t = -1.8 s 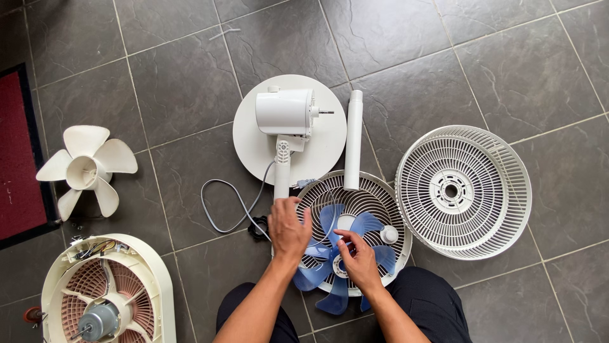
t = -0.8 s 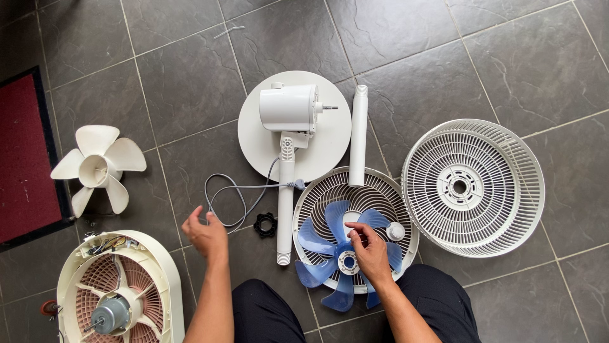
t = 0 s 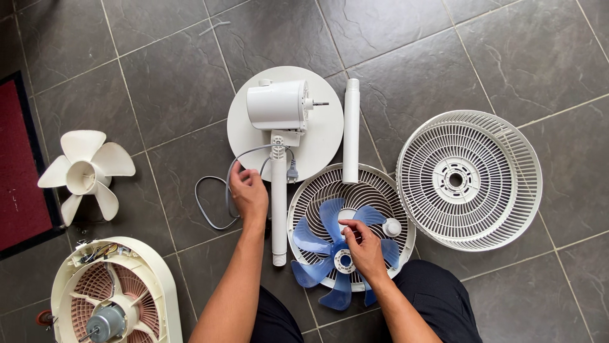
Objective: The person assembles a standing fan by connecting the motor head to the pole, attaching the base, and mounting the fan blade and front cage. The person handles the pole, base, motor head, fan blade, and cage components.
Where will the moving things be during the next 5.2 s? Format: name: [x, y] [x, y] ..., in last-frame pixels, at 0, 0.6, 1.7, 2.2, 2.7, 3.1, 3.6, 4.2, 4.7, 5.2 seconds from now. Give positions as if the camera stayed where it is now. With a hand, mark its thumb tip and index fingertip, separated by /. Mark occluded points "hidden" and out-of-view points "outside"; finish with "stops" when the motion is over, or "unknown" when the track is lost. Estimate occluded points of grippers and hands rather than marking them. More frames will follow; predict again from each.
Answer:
white fan motor head with upper pole: [277, 124] [277, 124] [281, 115] [275, 98] [220, 75] [162, 53] [151, 57] [143, 62] [130, 75] [97, 82]
white extension pole: [351, 131] [351, 131] [355, 128] [368, 189] [372, 303] [369, 311] [360, 315] [379, 305] [408, 302] [392, 310]
grey power cord with plug: [228, 186] [221, 188] [218, 210] stops
left hand: [254, 170]/[237, 161] [172, 179]/[192, 171] [294, 192]/[283, 194] [304, 192]/[297, 193] [285, 181]/[283, 188] [255, 157]/[259, 161] [253, 157]/[255, 159] [250, 161]/[252, 161] [253, 172]/[254, 172] [242, 174]/[246, 175]
right hand: [344, 229]/[340, 221] [342, 229]/[337, 221] [344, 162]/[369, 144] [382, 239]/[387, 212] [392, 340]/[404, 313] outside/[399, 321] outside/[388, 327] outside/[391, 314] [371, 292]/[363, 268] [369, 285]/[359, 272]

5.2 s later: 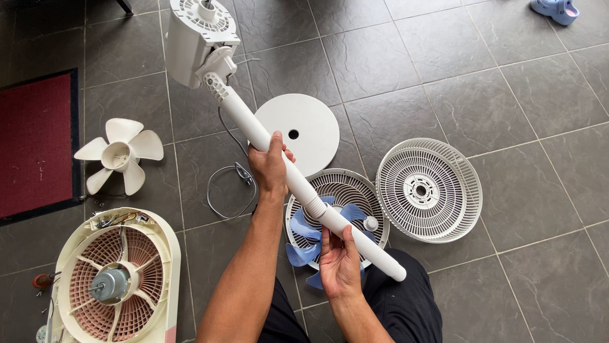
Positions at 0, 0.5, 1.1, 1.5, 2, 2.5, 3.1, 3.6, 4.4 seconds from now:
white fan motor head with upper pole: [207, 65] [189, 69] [192, 76] [197, 86] [190, 94] [183, 83] [193, 74] [188, 63] [191, 69]
white extension pole: [364, 245] [360, 249] [356, 250] [353, 245] [355, 246] [356, 264] [360, 263] [361, 274] [361, 282]
left hand: [278, 133]/[278, 137] [273, 138]/[275, 144] [277, 145]/[275, 150] [300, 166]/[294, 168] [307, 185]/[302, 188] [309, 189]/[306, 193] [315, 191]/[311, 194] [315, 191]/[310, 194] [315, 201]/[310, 202]
right hand: [349, 228]/[342, 224] [343, 226]/[337, 224] [314, 242]/[329, 227] [321, 229]/[329, 208] [319, 227]/[324, 218] [316, 242]/[328, 222] [314, 244]/[329, 221] [325, 246]/[322, 250] [325, 253]/[322, 248]

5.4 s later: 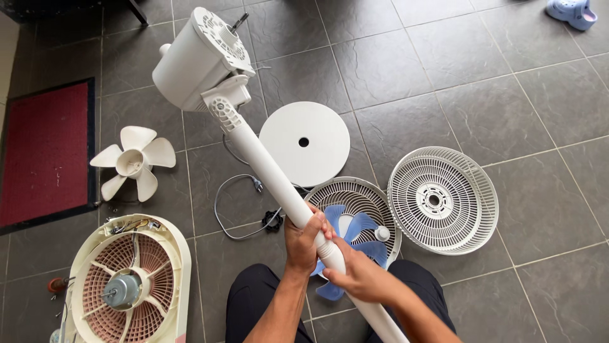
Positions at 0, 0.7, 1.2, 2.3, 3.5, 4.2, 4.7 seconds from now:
white fan motor head with upper pole: [211, 86] [209, 93] [212, 98] [193, 110] [210, 117] [207, 128] [186, 136]
white extension pole: [369, 305] [373, 300] [375, 302] [368, 286] [388, 311] [388, 305] [405, 296]
left hand: [324, 212]/[320, 213] [320, 211]/[317, 212] [321, 214]/[317, 215] [322, 215]/[317, 216] [307, 202]/[301, 203] [313, 208]/[307, 216] [311, 197]/[305, 203]
right hand: [322, 271]/[326, 249] [328, 268]/[331, 250] [326, 267]/[329, 255] [325, 263]/[336, 250] [333, 281]/[333, 269] [336, 278]/[333, 273] [340, 266]/[349, 250]

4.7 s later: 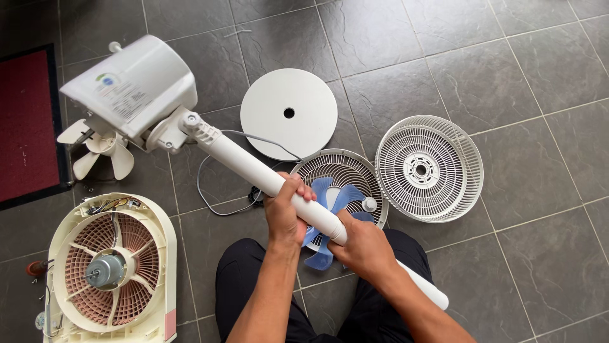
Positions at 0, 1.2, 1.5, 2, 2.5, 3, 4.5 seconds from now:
white fan motor head with upper pole: [154, 109] [159, 129] [165, 121] [170, 107] [183, 89] [175, 90] [179, 70]
white extension pole: [395, 271] [401, 265] [387, 272] [381, 291] [362, 291] [380, 298] [360, 293]
left hand: [299, 174]/[293, 180] [291, 169]/[285, 177] [290, 186]/[282, 189] [292, 188]/[285, 190] [301, 175]/[296, 180] [298, 178]/[295, 187] [301, 174]/[297, 180]
right hand: [330, 243]/[339, 227] [333, 233]/[344, 223] [332, 258]/[334, 251] [325, 263]/[328, 251] [323, 259]/[332, 245] [333, 268]/[336, 262] [318, 256]/[330, 233]

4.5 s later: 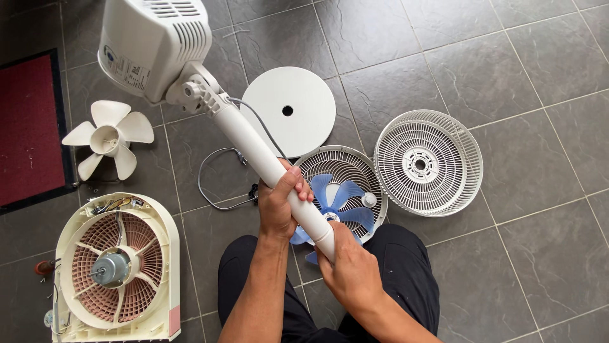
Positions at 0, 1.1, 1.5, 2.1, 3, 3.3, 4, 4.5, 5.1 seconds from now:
white fan motor head with upper pole: [173, 69] [191, 64] [177, 78] [180, 80] [208, 45] [220, 36] [280, 31] [309, 69] [251, 100]
white extension pole: [358, 286] [346, 293] [360, 294] [360, 297] [339, 295] [333, 290] [308, 281] [298, 252] [284, 250]
left hand: [296, 168]/[292, 174] [302, 173]/[295, 176] [291, 171]/[285, 175] [293, 161]/[286, 168] [305, 174]/[297, 174] [315, 184]/[306, 181] [318, 188]/[308, 170] [327, 207]/[311, 192] [299, 212]/[282, 194]
right hand: [316, 249]/[328, 227] [303, 242]/[316, 226] [303, 252]/[308, 244] [310, 258]/[315, 252] [303, 262]/[305, 252] [308, 269]/[308, 256] [288, 253]/[293, 249] [274, 252]/[277, 242] [274, 234]/[277, 220]

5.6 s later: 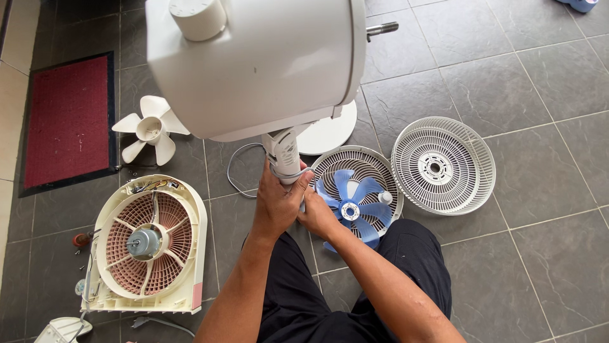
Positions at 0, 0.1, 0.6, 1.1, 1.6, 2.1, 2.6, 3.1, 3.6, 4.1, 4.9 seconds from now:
white fan motor head with upper pole: [262, 81] [248, 76] [230, 83] [228, 90] [254, 111] [240, 95] [277, 84] [295, 118] [286, 109] [282, 113] [271, 119]
white extension pole: [300, 210] [300, 209] [293, 210] [297, 212] [298, 209] [299, 205] [293, 214] [289, 218] [289, 220] [292, 216] [287, 219]
grey power cord with plug: [247, 171] [247, 171] [247, 171] [302, 199] [310, 194] [304, 202] [237, 179] stops
left hand: [311, 172]/[298, 161] [305, 171]/[293, 162] [298, 175]/[289, 168] [298, 182]/[292, 176] [304, 183]/[299, 180] [299, 182]/[295, 178] [300, 164]/[284, 156] [294, 187]/[291, 175] [299, 184]/[296, 172] [298, 180]/[292, 167] [291, 183]/[290, 168]
right hand: [291, 207]/[292, 188] [295, 215]/[298, 190] [358, 250]/[355, 238] [306, 214]/[304, 204] [310, 195]/[313, 194] [292, 209]/[294, 188] [285, 207]/[287, 178] [297, 214]/[300, 209] [310, 188]/[343, 83] [311, 182]/[330, 91] [293, 176]/[277, 131]

